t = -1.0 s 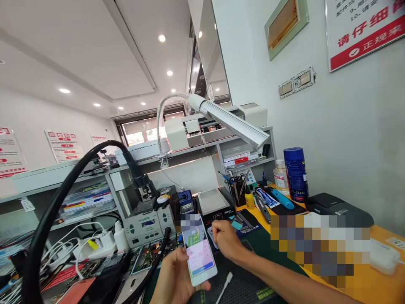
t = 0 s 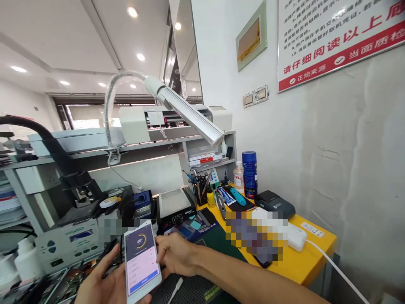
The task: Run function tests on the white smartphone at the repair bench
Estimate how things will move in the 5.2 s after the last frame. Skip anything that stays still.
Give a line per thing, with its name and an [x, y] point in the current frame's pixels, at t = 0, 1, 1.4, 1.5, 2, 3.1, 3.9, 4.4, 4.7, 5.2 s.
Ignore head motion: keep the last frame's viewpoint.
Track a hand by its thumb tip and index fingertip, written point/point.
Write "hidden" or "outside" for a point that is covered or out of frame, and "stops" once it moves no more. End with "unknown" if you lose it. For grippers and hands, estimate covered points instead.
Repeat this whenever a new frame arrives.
left hand: [136, 250]/[151, 250] [120, 244]/[155, 245] stops
right hand: [159, 262]/[143, 253] [148, 257]/[143, 249] [145, 256]/[141, 249] [146, 268]/[140, 251] [152, 272]/[140, 254] [152, 237]/[143, 251] [148, 261]/[141, 250] [148, 266]/[141, 253] [148, 266]/[141, 253] [146, 249]/[143, 250]

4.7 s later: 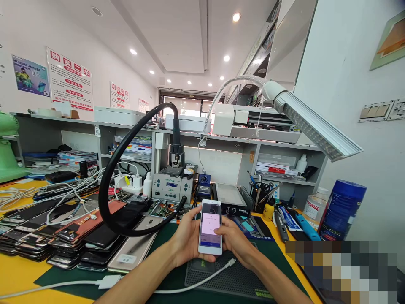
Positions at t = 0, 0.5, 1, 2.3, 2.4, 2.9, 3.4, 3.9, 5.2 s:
left hand: [203, 205]/[221, 223] [203, 205]/[221, 223] [203, 205]/[221, 224] [212, 232]/[218, 225] [212, 237]/[217, 225] [211, 236]/[218, 231] [212, 236]/[217, 232] [203, 221]/[211, 225] [206, 232]/[218, 229]
right hand: [215, 232]/[208, 220] [214, 219]/[208, 218] [213, 221]/[208, 220] [214, 221]/[208, 216] [214, 221]/[208, 217] [218, 217]/[206, 223] [218, 216]/[207, 224] [220, 211]/[206, 218] [215, 230]/[209, 224]

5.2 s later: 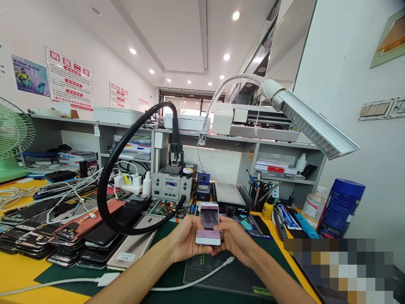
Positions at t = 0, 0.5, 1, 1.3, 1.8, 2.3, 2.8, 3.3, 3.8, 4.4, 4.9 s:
white smartphone: [209, 224] [209, 224] [209, 224] [209, 224] [209, 224] [210, 224] [210, 225] [210, 226] [210, 226] [210, 226] [200, 208]
left hand: [204, 230]/[217, 227] [205, 231]/[218, 227] [206, 232]/[218, 228] [205, 231]/[219, 226] [204, 228]/[219, 228] [204, 224]/[219, 225] [205, 223]/[219, 225] [206, 231]/[219, 228] [209, 220]/[218, 226] [208, 222]/[217, 227] [205, 224]/[205, 205]
right hand: [213, 228]/[208, 222] [214, 229]/[207, 222] [214, 231]/[206, 221] [214, 230]/[206, 222] [215, 220]/[207, 220] [217, 215]/[207, 220] [217, 214]/[206, 220] [216, 216]/[205, 221] [216, 214]/[206, 220] [217, 214]/[207, 221] [226, 207]/[217, 207]

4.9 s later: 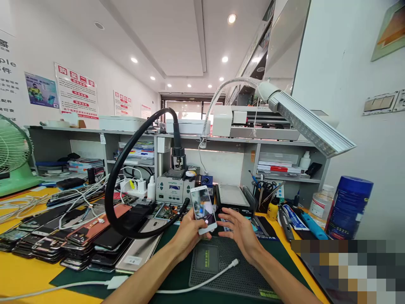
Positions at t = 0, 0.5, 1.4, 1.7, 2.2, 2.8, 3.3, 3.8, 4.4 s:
white smartphone: [203, 209] [197, 204] [199, 207] [199, 208] [207, 212] [211, 216] [213, 223] stops
left hand: [209, 225]/[208, 207] [202, 219]/[202, 205] [202, 220]/[203, 205] [203, 220]/[203, 206] [204, 229]/[211, 209] [206, 230]/[215, 215] [205, 222]/[219, 218] [205, 222]/[221, 221] [209, 232]/[221, 221]
right hand: [229, 208]/[220, 208] [229, 207]/[220, 211] [225, 210]/[218, 214] [225, 209]/[217, 215] [219, 222]/[213, 215] [219, 228]/[213, 213] [220, 236]/[210, 216] [219, 234]/[209, 218] [218, 230]/[209, 218]

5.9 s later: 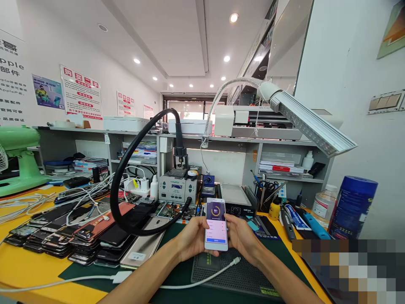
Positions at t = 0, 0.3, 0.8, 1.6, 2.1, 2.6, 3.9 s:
left hand: [210, 227]/[224, 222] [210, 227]/[224, 223] [210, 226]/[224, 224] [211, 231]/[222, 222] [209, 223]/[225, 221] [209, 210]/[225, 219] [207, 205]/[224, 220]
right hand: [224, 213]/[212, 220] [223, 213]/[211, 220] [223, 213]/[211, 220] [223, 214]/[213, 220] [217, 222]/[213, 219] [222, 218]/[216, 218] [223, 214]/[213, 220]

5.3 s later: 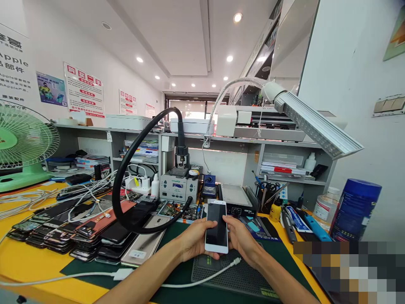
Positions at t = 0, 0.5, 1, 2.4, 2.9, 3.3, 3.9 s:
left hand: [218, 221]/[223, 224] [210, 207]/[227, 221] [210, 207]/[226, 219] [213, 212]/[225, 220] [213, 211]/[225, 220] [212, 211]/[225, 221] [216, 229]/[223, 226]
right hand: [222, 215]/[214, 218] [224, 215]/[215, 219] [217, 221]/[214, 219] [222, 238]/[213, 220] [220, 225]/[214, 220] [223, 215]/[214, 222] [221, 219]/[215, 221]

